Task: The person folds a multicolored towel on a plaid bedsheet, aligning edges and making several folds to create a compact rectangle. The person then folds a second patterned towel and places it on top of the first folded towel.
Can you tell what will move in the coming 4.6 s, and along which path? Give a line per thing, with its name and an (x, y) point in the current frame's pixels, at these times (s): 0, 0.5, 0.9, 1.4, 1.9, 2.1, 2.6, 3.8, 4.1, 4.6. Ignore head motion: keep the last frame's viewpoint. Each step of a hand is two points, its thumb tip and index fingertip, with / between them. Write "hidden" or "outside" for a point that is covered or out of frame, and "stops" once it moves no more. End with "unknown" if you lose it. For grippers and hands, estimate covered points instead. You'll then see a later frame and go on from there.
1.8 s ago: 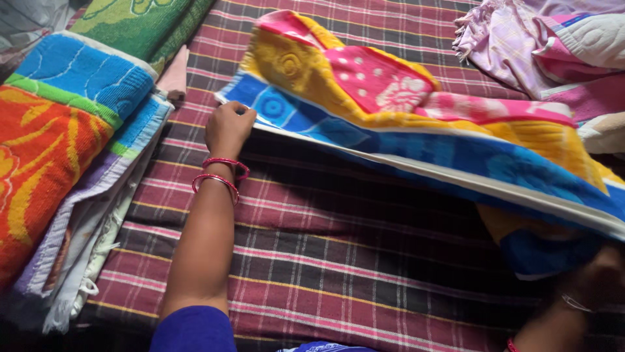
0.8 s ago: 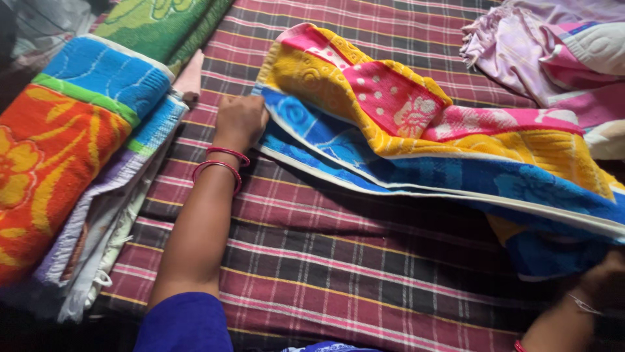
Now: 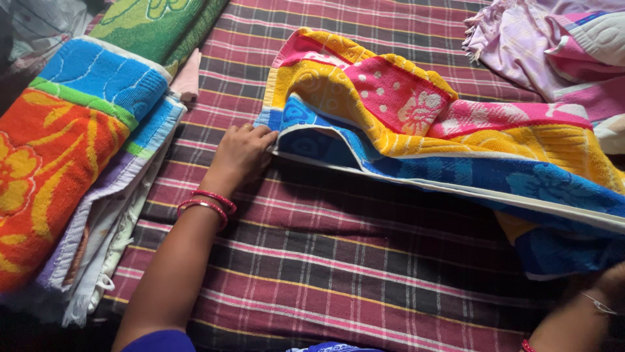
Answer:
yellow, pink and blue striped towel: (439, 142) (450, 157) (450, 164) (439, 165) (427, 163) (428, 164) (427, 169) (410, 151) (397, 155) (409, 164)
left hand: (268, 152)/(271, 137) (248, 140)/(245, 147) (244, 163)/(248, 156) (244, 162)/(252, 142) (242, 161)/(252, 142) (242, 160)/(253, 141) (242, 160)/(257, 136) (216, 92)/(231, 86) (219, 113)/(224, 103) (269, 101)/(232, 75)
right hand: (609, 234)/(596, 233) (595, 239)/(584, 239) (605, 241)/(596, 241) (512, 154)/(525, 153) (413, 234)/(420, 213) (433, 222)/(437, 214) (438, 262)/(438, 235) (370, 222)/(376, 210) (339, 240)/(347, 227) (506, 184)/(543, 159)

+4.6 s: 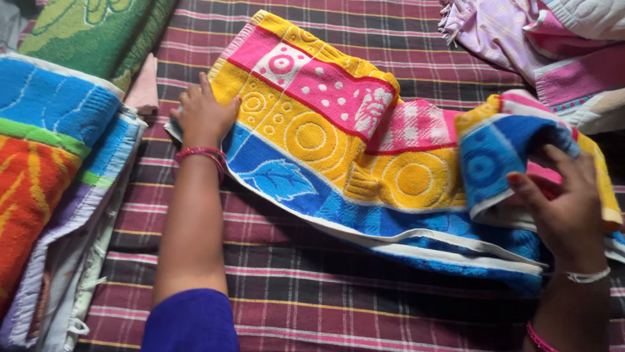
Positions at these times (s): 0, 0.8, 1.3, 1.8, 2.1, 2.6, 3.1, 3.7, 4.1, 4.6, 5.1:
yellow, pink and blue striped towel: (395, 161) (365, 147) (421, 163) (415, 161) (407, 160) (369, 159) (374, 136) (402, 160) (403, 166) (396, 169) (421, 179)
left hand: (240, 101)/(194, 73) (141, 79)/(135, 71) (309, 140)/(311, 129) (295, 132)/(254, 72) (261, 102)/(251, 65) (175, 123)/(180, 93) (104, 64)/(109, 25) (199, 84)/(196, 66) (230, 123)/(188, 66) (242, 130)/(193, 75) (356, 177)/(359, 124)
right hand: (497, 179)/(534, 150) (514, 197)/(540, 183) (607, 196)/(613, 184) (558, 187)/(588, 177) (556, 185)/(586, 175) (599, 193)/(623, 189) (603, 205)/(608, 194) (603, 204)/(603, 193) (604, 201)/(600, 190) (582, 198)/(572, 187) (565, 241)/(550, 231)

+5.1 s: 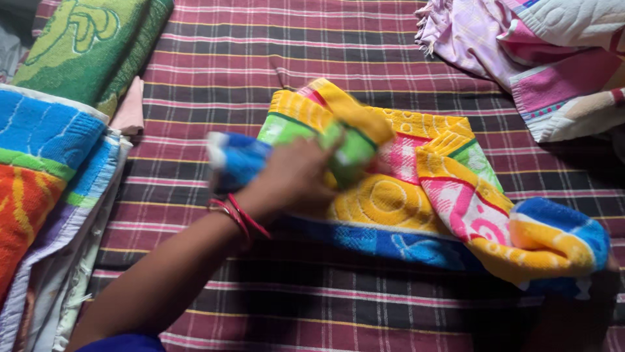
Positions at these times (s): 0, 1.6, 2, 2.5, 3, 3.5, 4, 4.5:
yellow, pink and blue striped towel: (400, 191) (365, 81) (352, 82) (351, 87) (325, 102) (326, 106) (310, 93) (300, 141)
right hand: (551, 249)/(538, 240) (459, 203)/(440, 190) (421, 218)/(416, 207) (386, 246)/(381, 233) (376, 227)/(374, 216) (391, 183)/(387, 165) (469, 186)/(483, 175) (438, 268)/(425, 254)

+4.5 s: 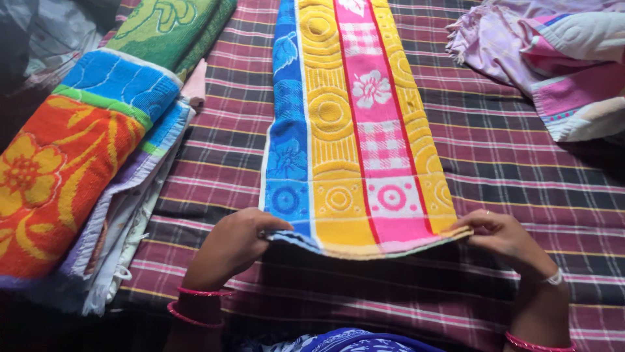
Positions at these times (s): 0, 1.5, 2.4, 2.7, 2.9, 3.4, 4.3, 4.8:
yellow, pink and blue striped towel: (352, 112) (353, 133) (354, 132) (354, 129) (361, 125) (365, 119) (361, 120) (355, 117)
left hand: (274, 239)/(289, 227) (288, 115)/(290, 107) (277, 111)/(282, 110) (277, 101)/(283, 105) (282, 97)/(283, 114) (298, 103)/(301, 93) (305, 46)/(308, 46) (292, 52)/(277, 19)
right hand: (465, 242)/(453, 230) (397, 164)/(400, 150) (412, 109)/(416, 100) (410, 93)/(411, 86) (425, 83)/(426, 74) (425, 71)/(431, 74) (426, 61)/(432, 70) (395, 54)/(402, 47)

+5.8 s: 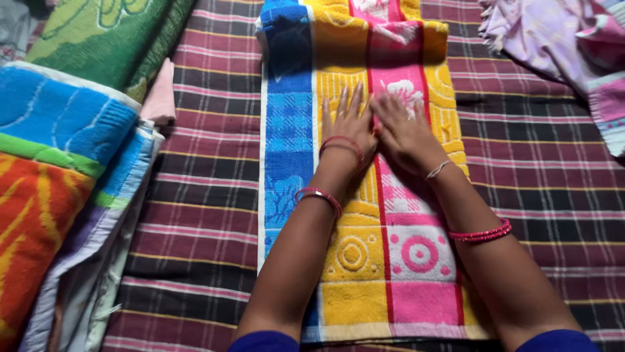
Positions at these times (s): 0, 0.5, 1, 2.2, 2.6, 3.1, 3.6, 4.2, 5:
yellow, pink and blue striped towel: (361, 156) (365, 160) (365, 154) (360, 118) (356, 117) (358, 123) (360, 150) (356, 156) (358, 145)
left hand: (378, 127)/(362, 92) (349, 185)/(321, 149) (361, 264)/(343, 216) (266, 185)/(265, 172) (264, 173)/(261, 168) (262, 209)/(245, 194) (270, 250)/(269, 238) (242, 228)/(259, 209) (265, 223)/(265, 199)
right hand: (377, 126)/(378, 94) (467, 198)/(468, 153) (438, 246)/(436, 208) (479, 174)/(469, 166) (467, 180)/(465, 169) (471, 215)/(476, 204) (467, 252)/(478, 231) (456, 230)/(450, 212) (464, 222)/(460, 192)

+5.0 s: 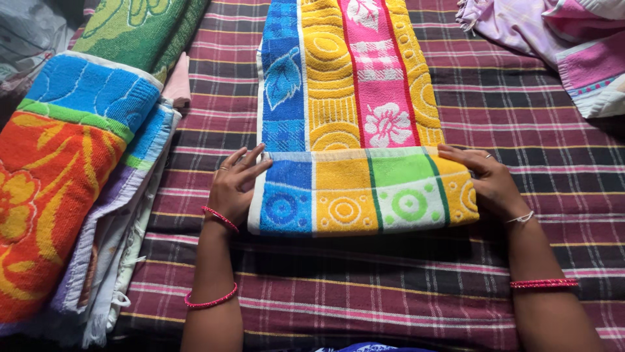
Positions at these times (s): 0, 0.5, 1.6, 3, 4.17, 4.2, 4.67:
yellow, pink and blue striped towel: (352, 112) (353, 76) (350, 100) (356, 128) (355, 139) (356, 139) (356, 154)
left hand: (269, 186)/(269, 165) (269, 134)/(265, 146) (276, 183)/(263, 172) (332, 59)/(332, 46) (395, 145)/(401, 62) (392, 150)/(402, 78) (355, 179)/(364, 170)
right hand: (450, 181)/(446, 155) (456, 134)/(453, 125) (451, 170)/(451, 160) (398, 112)/(394, 107) (423, 127)/(416, 122) (424, 134)/(415, 129) (501, 71)/(483, 73)

